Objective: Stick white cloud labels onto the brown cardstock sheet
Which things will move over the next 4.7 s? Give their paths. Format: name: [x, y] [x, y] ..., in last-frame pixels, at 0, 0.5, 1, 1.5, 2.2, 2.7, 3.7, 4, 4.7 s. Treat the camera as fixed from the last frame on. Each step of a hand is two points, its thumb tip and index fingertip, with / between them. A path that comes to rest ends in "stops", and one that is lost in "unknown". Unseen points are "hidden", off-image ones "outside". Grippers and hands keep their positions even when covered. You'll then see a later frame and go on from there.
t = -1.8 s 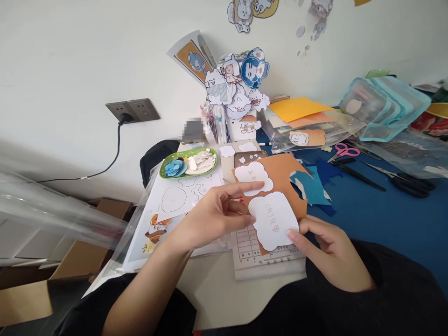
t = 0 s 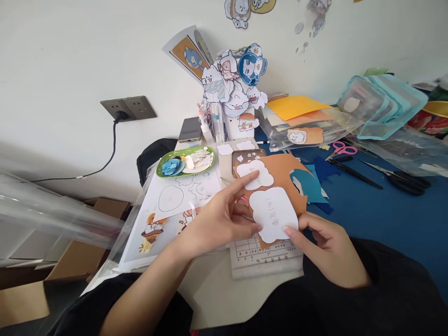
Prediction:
brown cardstock sheet: [278, 183] [278, 182] [277, 183] [278, 183] [277, 181] [275, 181] [275, 181] [274, 181] [251, 163]
large white cloud label: [274, 214] [273, 214] [273, 214] [273, 213] [273, 212] [271, 217] [274, 216] [274, 216] [259, 193]
small white cloud label: [255, 175] [255, 174] [255, 175] [255, 174] [252, 175] [249, 175] [250, 175] [249, 176] [223, 164]
left hand: [264, 230]/[258, 174] [259, 212]/[258, 173] [261, 210]/[259, 173] [261, 217]/[258, 172] [261, 217]/[259, 174] [258, 196]/[264, 191] [256, 193]/[261, 182] [257, 192]/[260, 180] [236, 183]/[233, 165]
right hand: [287, 227]/[294, 243] [287, 226]/[298, 244] [286, 227]/[296, 243] [287, 225]/[290, 240] [289, 221]/[291, 237] [286, 226]/[297, 245] [284, 226]/[298, 244] [285, 226]/[298, 244] [295, 219]/[293, 216]

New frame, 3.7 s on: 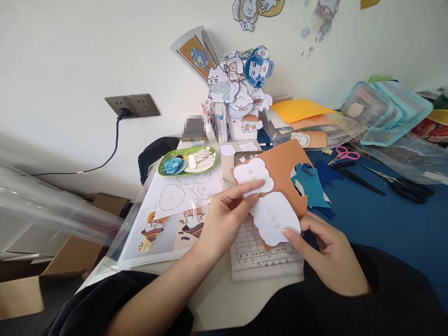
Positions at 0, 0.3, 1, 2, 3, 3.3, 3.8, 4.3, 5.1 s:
brown cardstock sheet: [278, 184] [277, 184] [255, 165] [276, 190] [284, 183] [285, 182] [285, 182] stops
large white cloud label: [276, 218] [275, 219] [262, 195] [285, 231] [290, 220] [291, 221] [290, 220] [292, 220] [295, 218]
small white cloud label: [253, 176] [252, 178] [226, 164] [248, 177] [259, 178] [258, 177] [258, 178] [261, 177] [262, 176]
left hand: [259, 195]/[264, 184] [260, 194]/[263, 182] [240, 184]/[237, 167] [252, 190]/[257, 177] [269, 207]/[274, 187] [270, 208]/[274, 187] [265, 212]/[272, 188] [277, 217]/[278, 185] [274, 215]/[276, 185]
right hand: [286, 230]/[299, 248] [286, 229]/[300, 248] [298, 222]/[295, 219] [301, 244]/[296, 249] [305, 217]/[307, 238] [305, 217]/[308, 238] [306, 217]/[309, 239] [308, 216]/[309, 238] [311, 216]/[310, 235]

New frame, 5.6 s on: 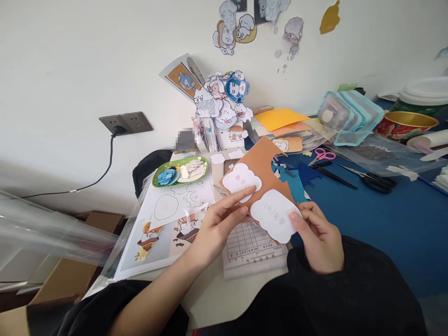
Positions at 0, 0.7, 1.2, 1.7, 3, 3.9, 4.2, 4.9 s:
brown cardstock sheet: [267, 183] [268, 183] [269, 183] [269, 183] [276, 174] [268, 199] [264, 234] [272, 185]
large white cloud label: [275, 216] [276, 215] [278, 215] [277, 215] [268, 207] [272, 234] [272, 200] [269, 215]
small white cloud label: [242, 181] [244, 181] [245, 181] [244, 181] [240, 186] [247, 193] [241, 184] [250, 187]
left hand: [249, 208]/[256, 188] [258, 218]/[259, 188] [258, 216]/[260, 187] [257, 216]/[258, 186] [259, 216]/[258, 232] [251, 213]/[252, 226] [251, 213]/[254, 217] [262, 219]/[256, 232]
right hand: [290, 212]/[290, 229] [292, 212]/[292, 228] [292, 211]/[292, 227] [291, 212]/[292, 228] [271, 270]/[250, 230] [286, 232]/[288, 245] [314, 215]/[275, 219] [288, 221]/[281, 222]

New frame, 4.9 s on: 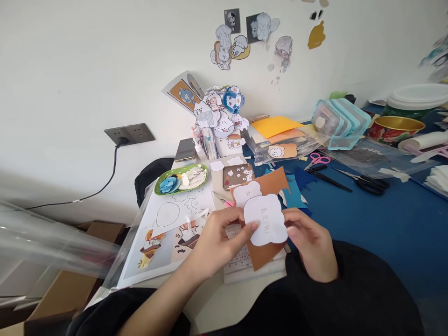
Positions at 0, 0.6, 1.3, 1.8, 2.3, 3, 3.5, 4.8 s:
brown cardstock sheet: [267, 190] [259, 207] [270, 196] [272, 197] [272, 196] [269, 198] [270, 198] [249, 185]
large white cloud label: [265, 219] [277, 223] [266, 229] [268, 229] [268, 230] [266, 230] [266, 230] [253, 217]
small white cloud label: [246, 193] [243, 188] [248, 187] [250, 190] [250, 189] [248, 191] [249, 192] [225, 185]
left hand: [259, 223]/[253, 236] [245, 216]/[250, 203] [246, 210]/[254, 200] [250, 213]/[257, 203] [247, 215]/[256, 202] [248, 214]/[257, 202] [248, 217]/[258, 210] [233, 205]/[235, 195]
right hand: [283, 225]/[277, 226] [287, 217]/[285, 227] [275, 222]/[277, 236] [279, 220]/[278, 234] [278, 220]/[277, 234] [276, 221]/[277, 233] [275, 222]/[277, 234] [287, 219]/[270, 229]

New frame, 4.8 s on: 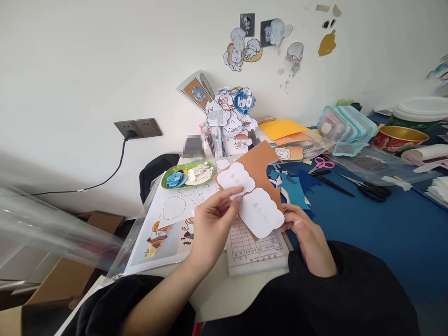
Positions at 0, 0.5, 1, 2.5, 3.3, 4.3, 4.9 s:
brown cardstock sheet: [258, 182] [267, 192] [264, 188] [262, 191] stops
large white cloud label: [260, 213] [272, 223] [273, 218] [271, 219] [270, 219] [269, 221] [266, 223]
small white cloud label: [235, 180] [245, 190] [242, 192] [240, 193] stops
left hand: [242, 200]/[245, 190] [255, 209]/[263, 202] [257, 207]/[261, 192] [254, 203]/[258, 192] [256, 203]/[259, 194] [258, 200]/[258, 193] [257, 202]/[256, 192]
right hand: [293, 216]/[275, 226] [274, 221]/[277, 235] [277, 217]/[274, 219] [274, 218]/[273, 229] [273, 219]/[270, 224] [274, 220]/[267, 225] [270, 225]/[270, 235]

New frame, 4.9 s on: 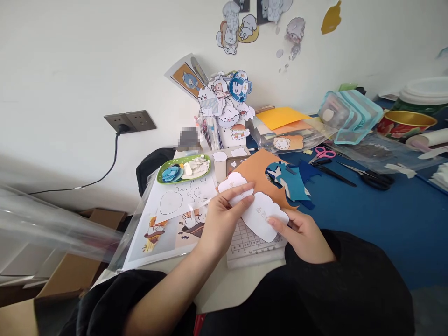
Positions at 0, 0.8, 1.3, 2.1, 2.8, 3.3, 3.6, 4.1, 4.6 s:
brown cardstock sheet: [260, 186] [266, 185] [302, 189] [296, 180] stops
large white cloud label: [265, 216] [280, 209] [289, 207] [302, 204] stops
small white cloud label: [235, 188] [243, 183] [287, 174] [279, 179] stops
left hand: [255, 195]/[254, 184] [253, 193]/[257, 178] [295, 193]/[300, 173] [279, 205]/[284, 197] [276, 210]/[283, 201] [279, 215]/[290, 209] stops
right hand: [269, 218]/[269, 227] [289, 212]/[279, 206] unknown

